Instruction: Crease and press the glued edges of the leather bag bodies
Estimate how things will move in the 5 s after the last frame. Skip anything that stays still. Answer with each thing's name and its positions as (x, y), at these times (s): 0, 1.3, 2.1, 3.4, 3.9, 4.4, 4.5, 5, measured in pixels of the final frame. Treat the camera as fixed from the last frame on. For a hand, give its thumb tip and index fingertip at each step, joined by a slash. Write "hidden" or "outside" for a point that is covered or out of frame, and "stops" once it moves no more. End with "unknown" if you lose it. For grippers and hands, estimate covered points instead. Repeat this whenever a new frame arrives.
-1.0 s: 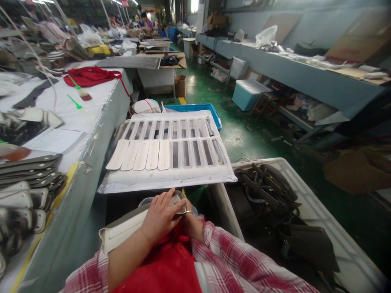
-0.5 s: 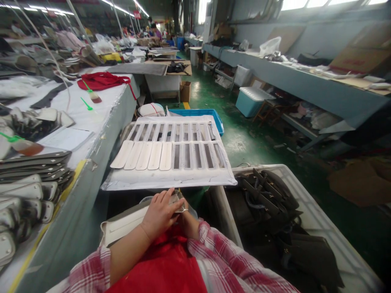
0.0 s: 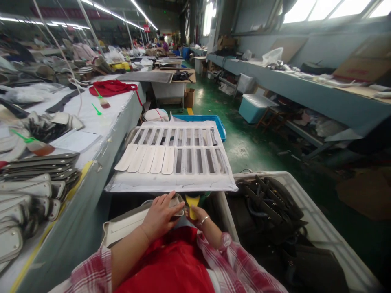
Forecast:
olive leather bag body with cream base panel: (138, 222) (138, 221) (136, 221) (129, 225) (131, 227) (132, 223) (132, 224) (134, 221)
yellow forked plastic creasing tool: (192, 205) (189, 214) (188, 217) (177, 224) (200, 197) (183, 189) (184, 184) (181, 171)
left hand: (176, 217)/(185, 204) (175, 216)/(181, 203) (172, 215)/(178, 195) (169, 234)/(169, 196) (171, 222)/(169, 198) (171, 221)/(172, 198) stops
right hand: (188, 203)/(186, 207) (189, 213)/(193, 220) (184, 215)/(191, 223) (176, 214)/(177, 226) (189, 189)/(191, 195) (175, 186)/(176, 187) (176, 181)/(178, 184) (174, 168)/(174, 174)

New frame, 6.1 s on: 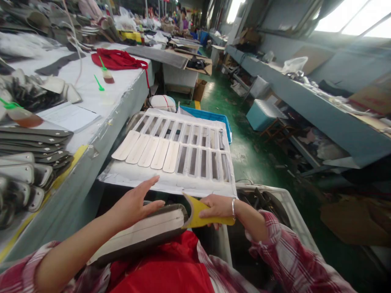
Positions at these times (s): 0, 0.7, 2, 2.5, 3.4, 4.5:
olive leather bag body with cream base panel: (142, 233) (153, 230) (160, 230) (157, 228) (153, 228) (150, 237)
yellow forked plastic creasing tool: (203, 212) (197, 212) (200, 228) (198, 225) (192, 231) (213, 247)
left hand: (163, 203)/(160, 179) (188, 211)/(190, 210) (198, 228)/(196, 214) (189, 222)/(192, 202) (186, 205)/(189, 210) (177, 218)/(180, 202)
right hand: (198, 213)/(200, 213) (192, 208)/(196, 204) (192, 216)/(194, 214) (192, 212)/(196, 215) (190, 216)/(195, 222) (207, 225)/(204, 237)

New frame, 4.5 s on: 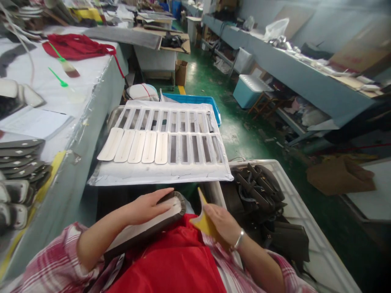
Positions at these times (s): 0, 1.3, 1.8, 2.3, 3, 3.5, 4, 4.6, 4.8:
olive leather bag body with cream base panel: (148, 228) (150, 229) (148, 232) (141, 232) (128, 230) (118, 225) (139, 223) stops
yellow forked plastic creasing tool: (210, 224) hidden (195, 192) (183, 191) (120, 204) (89, 200) (90, 206) (92, 206) (95, 204)
left hand: (171, 205)/(174, 190) (175, 214)/(174, 194) (175, 216)/(173, 192) (160, 209)/(161, 192) (82, 242)/(95, 221) (76, 229)/(98, 224) (82, 230)/(106, 233) (87, 231)/(108, 227) (87, 229)/(110, 224)

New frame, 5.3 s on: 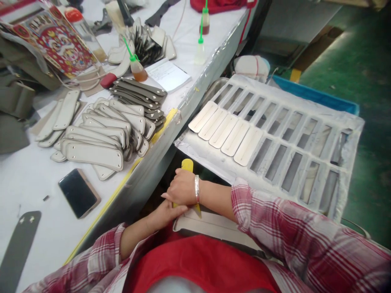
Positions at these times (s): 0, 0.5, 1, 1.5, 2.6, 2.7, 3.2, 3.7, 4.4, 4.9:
olive leather bag body with cream base panel: (219, 230) (221, 234) (215, 236) (215, 243) (222, 251) (220, 250) (220, 240) (224, 235) (230, 231) (240, 243)
yellow forked plastic creasing tool: (189, 181) (207, 195) (222, 213) (244, 236) outside outside (161, 263) (166, 259) (176, 253) (194, 242)
left hand: (188, 206)/(191, 196) (203, 215)/(205, 194) (174, 205)/(188, 201) (190, 214)/(194, 212) (161, 213)/(187, 209) (160, 212)/(185, 208) (160, 207)/(184, 203) (177, 206)/(189, 201) (189, 207)/(191, 201) (211, 219)/(204, 211)
right hand: (162, 198)/(175, 195) (180, 195)/(189, 196) (199, 197)/(213, 201) (231, 212)/(228, 206) outside/(180, 276) (167, 292)/(170, 277) (169, 247)/(167, 250) (174, 247)/(170, 248) (180, 241)/(177, 246) (178, 246)/(177, 246)

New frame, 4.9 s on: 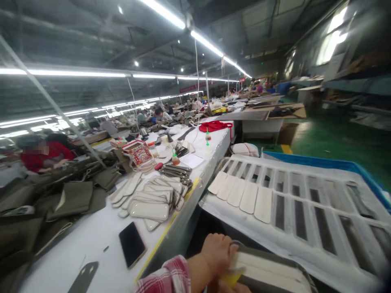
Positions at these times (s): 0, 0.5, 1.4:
olive leather bag body with cream base panel: (269, 273) (263, 267) (251, 272)
yellow forked plastic creasing tool: (231, 279) (242, 284) outside
left hand: (237, 246)/(233, 249) (241, 238)/(233, 232) (212, 255)/(214, 245)

